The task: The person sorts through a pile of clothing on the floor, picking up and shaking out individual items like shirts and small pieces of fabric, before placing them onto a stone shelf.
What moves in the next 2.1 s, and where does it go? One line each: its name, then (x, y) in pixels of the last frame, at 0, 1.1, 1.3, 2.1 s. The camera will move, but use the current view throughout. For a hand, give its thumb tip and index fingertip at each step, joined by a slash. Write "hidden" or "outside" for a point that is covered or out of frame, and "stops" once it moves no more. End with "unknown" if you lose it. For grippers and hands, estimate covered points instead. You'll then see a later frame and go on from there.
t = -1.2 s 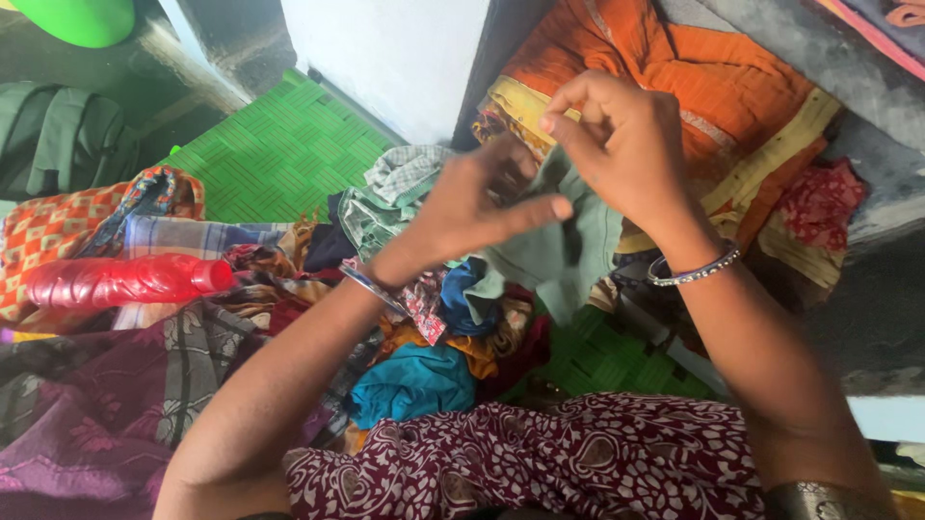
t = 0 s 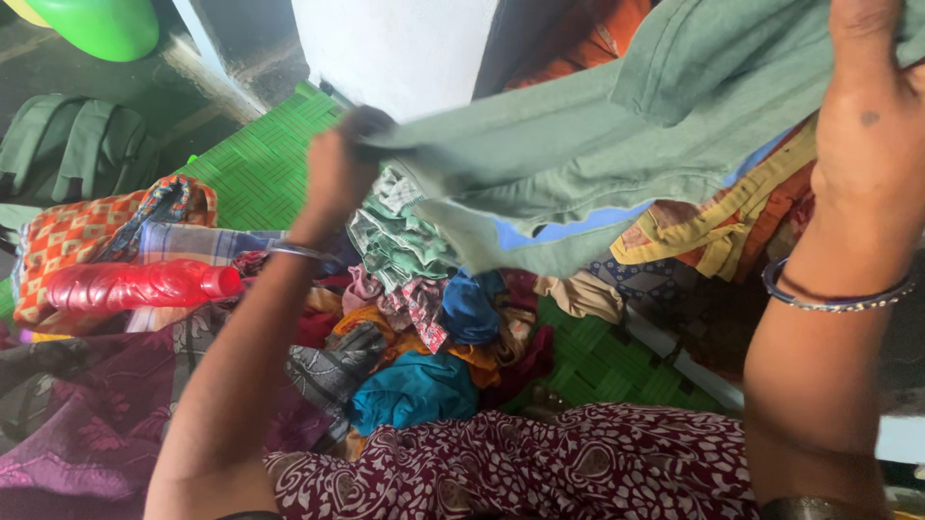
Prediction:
small sage green T-shirt: (593, 152) (433, 276) (422, 268) (419, 313)
left hand: (384, 144)/(387, 124) (300, 154)/(293, 149) (305, 191)/(306, 180) (312, 311)/(313, 293)
right hand: (834, 8)/(839, 13) (563, 154)/(558, 138) (546, 199)/(540, 192) (557, 341)/(544, 339)

